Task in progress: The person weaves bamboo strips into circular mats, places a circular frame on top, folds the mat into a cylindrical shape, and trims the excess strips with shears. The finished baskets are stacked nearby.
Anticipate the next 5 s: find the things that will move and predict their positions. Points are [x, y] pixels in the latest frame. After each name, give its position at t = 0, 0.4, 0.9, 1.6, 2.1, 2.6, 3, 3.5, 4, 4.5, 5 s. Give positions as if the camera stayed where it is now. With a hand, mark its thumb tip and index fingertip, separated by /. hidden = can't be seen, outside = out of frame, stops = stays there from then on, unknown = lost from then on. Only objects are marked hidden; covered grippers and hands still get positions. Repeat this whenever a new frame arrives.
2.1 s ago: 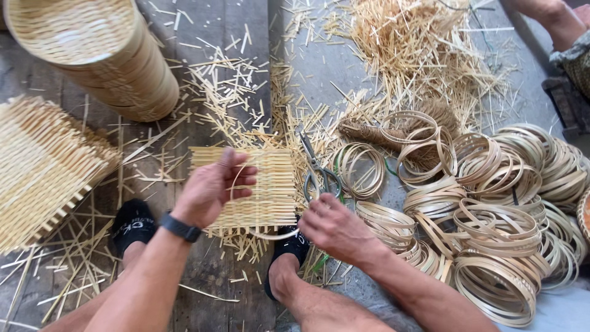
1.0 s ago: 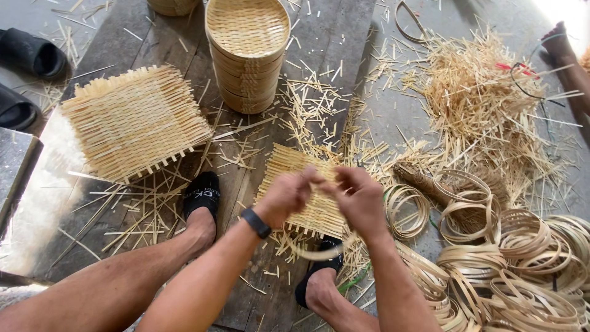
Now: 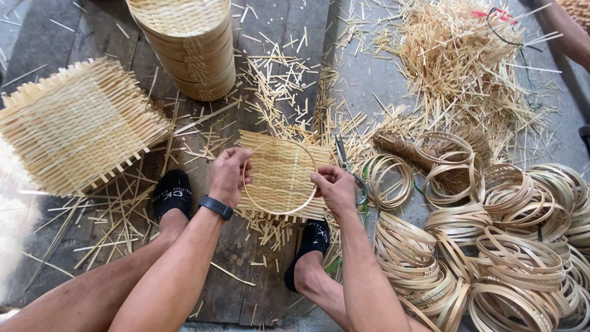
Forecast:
woven bamboo mat: [281, 177] [281, 177] [281, 177] [281, 177] [286, 172] [295, 168] [285, 178] [281, 178] [284, 177] [279, 170] [274, 178]
metal shears: [348, 172] [348, 172] [348, 172] [348, 172] [348, 172] [348, 172] [348, 172] [348, 172] [348, 175] [339, 182] [308, 204]
left hand: [249, 151]/[248, 154] [250, 167]/[249, 164] [251, 168]/[249, 164] [252, 169]/[248, 165] [271, 150]/[271, 144] [290, 148]/[289, 146] [285, 147]/[284, 150] [290, 152]/[286, 147] [259, 202]/[264, 190] [287, 195]/[288, 155] [278, 201]/[282, 162]
right hand: [313, 176]/[315, 173] [309, 178]/[311, 173] [309, 178]/[311, 174] [309, 179]/[311, 175] [277, 206]/[291, 157] [278, 198]/[283, 166] [295, 149]/[291, 149] [355, 146]/[351, 144] [348, 200]/[360, 189] [334, 201]/[339, 196] [301, 215]/[308, 220]

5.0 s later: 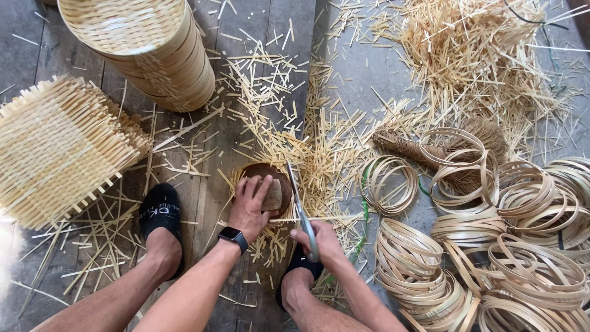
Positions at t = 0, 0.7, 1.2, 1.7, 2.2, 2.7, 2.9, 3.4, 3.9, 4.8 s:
metal shears: [302, 214] [319, 200] [321, 197] [316, 190] [312, 187] [319, 194] [314, 190] stops
left hand: [270, 213]/[270, 174] [282, 214]/[275, 174] [280, 219]/[284, 181] [264, 220]/[287, 190] [279, 210]/[276, 173] [272, 216]/[285, 182] [288, 205]/[266, 172] [284, 216]/[289, 183] [281, 223]/[292, 194] [263, 220]/[290, 184]
right hand: [291, 232]/[301, 235] [328, 208]/[340, 211] [330, 201]/[341, 200] [324, 198]/[336, 194] [323, 198]/[334, 194] [329, 197]/[338, 197] stops

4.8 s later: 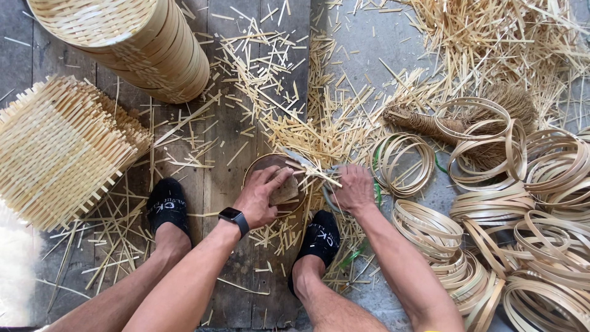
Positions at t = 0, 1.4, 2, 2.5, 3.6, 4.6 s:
woven bamboo mat: [275, 185] [280, 191] [279, 188] [280, 191] [273, 180] [191, 31]
bamboo ring frame: hidden [280, 190] [279, 188] [281, 191] [272, 181] [184, 31]
metal shears: [319, 173] [347, 159] stops
round wooden mold: [277, 185] [282, 193] [279, 190] [281, 188] [292, 193] [308, 209]
left hand: [267, 209]/[292, 171] [281, 160]/[277, 158] [253, 169]/[247, 167] [255, 188]/[250, 185] [255, 171]/[260, 171] [173, 102]/[188, 95]
right hand: [334, 182]/[345, 178] [303, 185]/[304, 184] [303, 200]/[304, 201] [307, 200]/[305, 200] [298, 200]/[302, 196] [329, 213]/[310, 207]

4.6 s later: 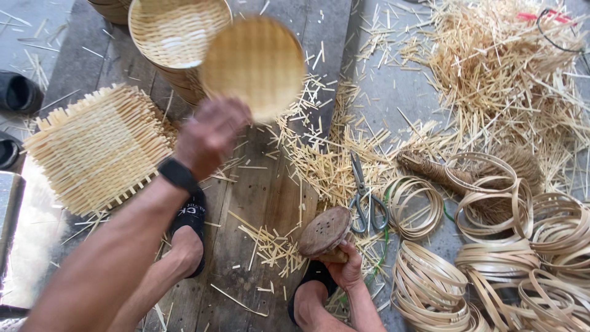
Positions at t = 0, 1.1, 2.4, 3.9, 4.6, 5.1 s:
woven bamboo mat: [253, 69] [171, 13] [194, 33] stops
bamboo ring frame: [253, 69] [169, 13] hidden hidden hidden hidden
round wooden mold: [325, 234] [319, 236] [291, 195] hidden hidden hidden
woven bamboo mat: [101, 148] [101, 148] [158, 157] [299, 195] stops
left hand: [231, 121]/[244, 117] [176, 66]/[183, 53] [179, 170]/[188, 166] [274, 192]/[254, 172] [290, 164]/[292, 162] [311, 212]/[320, 218]
right hand: [345, 241]/[327, 233] [338, 242]/[325, 236] [334, 211]/[324, 210] [371, 202]/[383, 199] [387, 223]/[383, 221] [336, 237]/[342, 220]

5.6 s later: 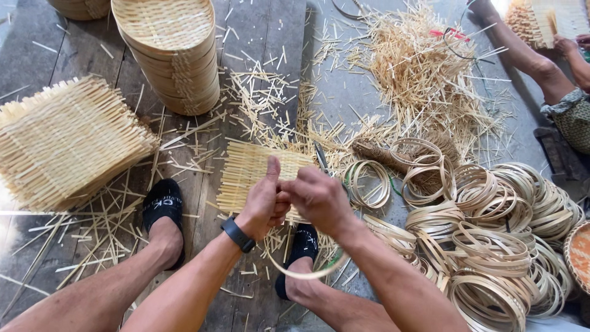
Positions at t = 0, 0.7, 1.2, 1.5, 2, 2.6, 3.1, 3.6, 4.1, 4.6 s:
woven bamboo mat: [263, 180] [263, 180] [263, 180] [263, 180] [263, 180] [263, 180] [263, 180] [285, 177] [274, 184] [275, 182]
bamboo ring frame: [307, 234] [279, 204] [268, 180] [268, 185] [267, 185] [269, 184] [269, 191] [280, 185] [274, 186] [273, 184]
left hand: [270, 158]/[276, 194] [263, 163]/[254, 180] [241, 164]/[238, 163] [241, 179]/[239, 174] [239, 177]/[237, 173] [242, 179]/[238, 173] [244, 182]/[241, 174] [280, 158]/[280, 157] [274, 156]/[270, 160] [279, 161]/[273, 155]
right hand: [285, 187]/[285, 179] [311, 166]/[324, 188] [301, 179]/[304, 176] [297, 185]/[298, 179] [296, 184]/[298, 179] [297, 184]/[299, 179] [291, 191]/[297, 178] [263, 205]/[267, 171] [280, 158]/[277, 158] [324, 148]/[318, 151]

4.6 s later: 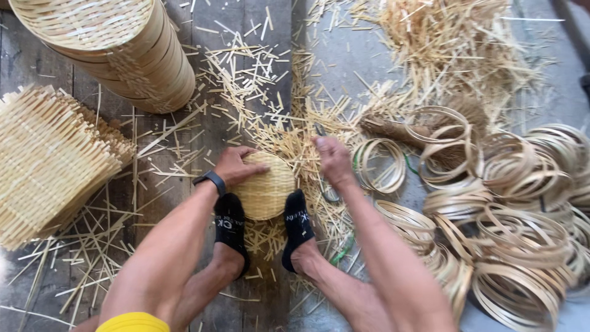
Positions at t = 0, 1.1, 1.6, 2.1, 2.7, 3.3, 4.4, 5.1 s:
metal shears: [325, 168] [327, 191] [304, 195] [301, 189] [308, 193] [297, 191] [306, 191] [302, 190]
round wooden mold: hidden [254, 189] [263, 200] [263, 198] [259, 201] [261, 204] [256, 198] [261, 202]
woven bamboo mat: [263, 185] [253, 188] [261, 199] [261, 197] [258, 199] [260, 202] [256, 197] [261, 200]
left hand: [267, 159]/[260, 150] [273, 210]/[248, 168] [270, 225]/[261, 181] [277, 217]/[265, 178] [264, 223]/[262, 179] [266, 230]/[279, 192] [268, 217]/[245, 178] [258, 224]/[265, 183]
right hand: [317, 142]/[311, 144] [318, 218]/[329, 210] [314, 210]/[326, 199] [316, 196]/[325, 194] [321, 196]/[327, 194] [311, 197]/[321, 193] [319, 195]/[327, 192] [319, 194]/[324, 190]

